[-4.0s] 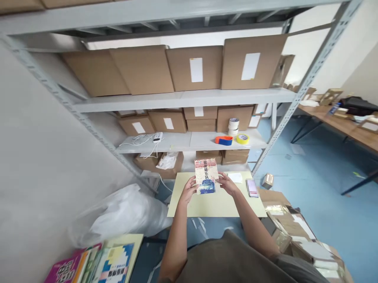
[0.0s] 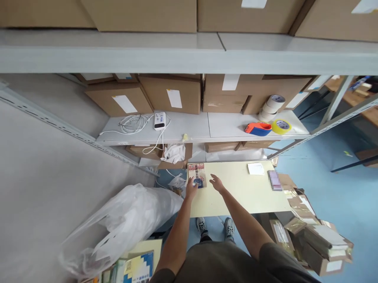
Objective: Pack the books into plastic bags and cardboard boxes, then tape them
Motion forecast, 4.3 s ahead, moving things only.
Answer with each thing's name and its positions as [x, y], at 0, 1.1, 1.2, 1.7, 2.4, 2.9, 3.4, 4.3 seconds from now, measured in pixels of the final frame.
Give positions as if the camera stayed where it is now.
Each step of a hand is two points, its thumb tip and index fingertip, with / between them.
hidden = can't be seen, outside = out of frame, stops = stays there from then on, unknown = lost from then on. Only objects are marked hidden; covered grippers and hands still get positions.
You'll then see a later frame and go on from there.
orange and blue tape dispenser: [258, 129] [255, 127] [254, 126] [250, 143] [257, 189] [261, 191] [268, 196] [268, 196]
left hand: [200, 183]/[196, 176] [244, 153]/[241, 143] [241, 154]/[237, 145] [224, 167]/[223, 157] [228, 188]/[228, 180] [237, 189]/[234, 180] [207, 212]/[202, 202] [108, 252]/[99, 246]
right hand: [208, 180]/[209, 175] [261, 134]/[259, 124] [260, 132]/[257, 125] [258, 151]/[255, 147] [264, 195]/[260, 192] [268, 193]/[266, 185] [238, 186]/[233, 177] [150, 225]/[146, 215]

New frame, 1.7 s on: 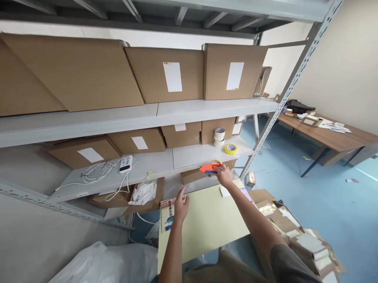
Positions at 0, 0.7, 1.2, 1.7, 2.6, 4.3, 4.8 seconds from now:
orange and blue tape dispenser: [210, 168] [234, 213] [238, 213] [245, 219] stops
left hand: [187, 196]/[186, 187] [198, 218]/[197, 209] [206, 216]/[203, 208] [175, 253]/[170, 243] outside outside outside
right hand: [216, 174]/[214, 171] [239, 217]/[235, 215] [241, 214]/[238, 206] [206, 213]/[202, 205] outside outside outside

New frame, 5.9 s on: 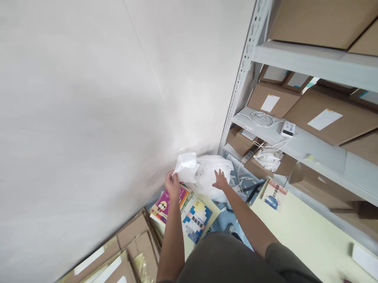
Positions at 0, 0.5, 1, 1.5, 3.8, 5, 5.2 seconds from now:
white translucent wrapping bag: [187, 167] [196, 179] [229, 187] [310, 241] [315, 247] [306, 240] [299, 236]
left hand: [175, 174]/[175, 173] [192, 180]/[191, 174] [213, 187]/[208, 182] [268, 214]/[264, 205] unknown
right hand: [212, 185]/[214, 171] [204, 177]/[205, 171] [254, 183]/[250, 176] [327, 247]/[327, 230] outside outside outside

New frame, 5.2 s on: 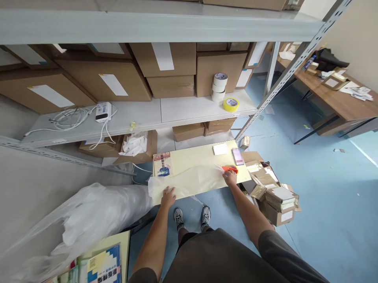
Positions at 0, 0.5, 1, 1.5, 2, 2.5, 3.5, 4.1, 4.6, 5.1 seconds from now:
paperback book with red and blue cover: [162, 164] [162, 164] [162, 164] [162, 164] [162, 164] [159, 164] [166, 186] [164, 186] [162, 187] [174, 178]
left hand: [174, 196]/[174, 188] [175, 196]/[174, 188] [177, 196]/[177, 187] [174, 193]/[173, 185] [160, 185]/[161, 179] [156, 171]/[157, 170] [159, 189]/[160, 185] [155, 191]/[156, 191] [158, 190]/[155, 186] [179, 188]/[176, 177]
right hand: [224, 174]/[224, 174] [225, 171]/[223, 172] [227, 168]/[226, 167] [191, 186]/[191, 177] [181, 179]/[183, 172] [167, 173]/[165, 168] [168, 183]/[172, 182] [165, 193]/[168, 187] [161, 190]/[166, 186] [173, 178]/[174, 179]

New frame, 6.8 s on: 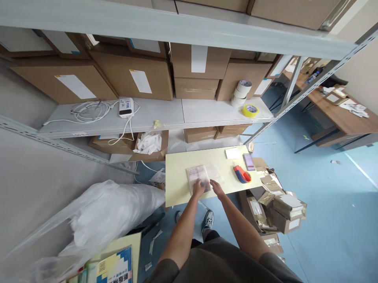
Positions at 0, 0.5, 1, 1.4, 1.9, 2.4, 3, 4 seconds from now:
paperback book with red and blue cover: [199, 178] [194, 179] [202, 180] [194, 179] [175, 167] [180, 171] stops
white translucent wrapping bag: [203, 178] [199, 178] [204, 180] [194, 179] [175, 167] [180, 171] stops
left hand: [205, 185]/[203, 181] [192, 186]/[189, 187] [206, 186]/[204, 183] [189, 182]/[187, 179] [169, 171]/[168, 168] [163, 179]/[160, 174] [161, 230]/[154, 224] outside
right hand: [208, 181]/[207, 180] [200, 180]/[198, 180] [213, 179]/[210, 181] [203, 176]/[201, 177] [183, 166]/[182, 167] [185, 169]/[185, 163] [173, 207]/[166, 197] outside

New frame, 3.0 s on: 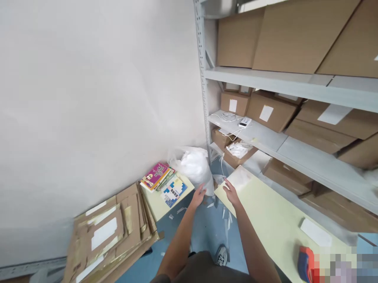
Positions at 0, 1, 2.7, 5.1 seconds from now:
flattened cardboard box with white label: [105, 233] [73, 252] [131, 211] [262, 193]
left hand: [207, 189]/[206, 184] [95, 250]/[96, 244] [137, 217]/[140, 210] [239, 179]/[239, 174]
right hand: [222, 186]/[222, 179] [120, 233]/[124, 223] [168, 195]/[173, 190] [270, 214]/[273, 209]

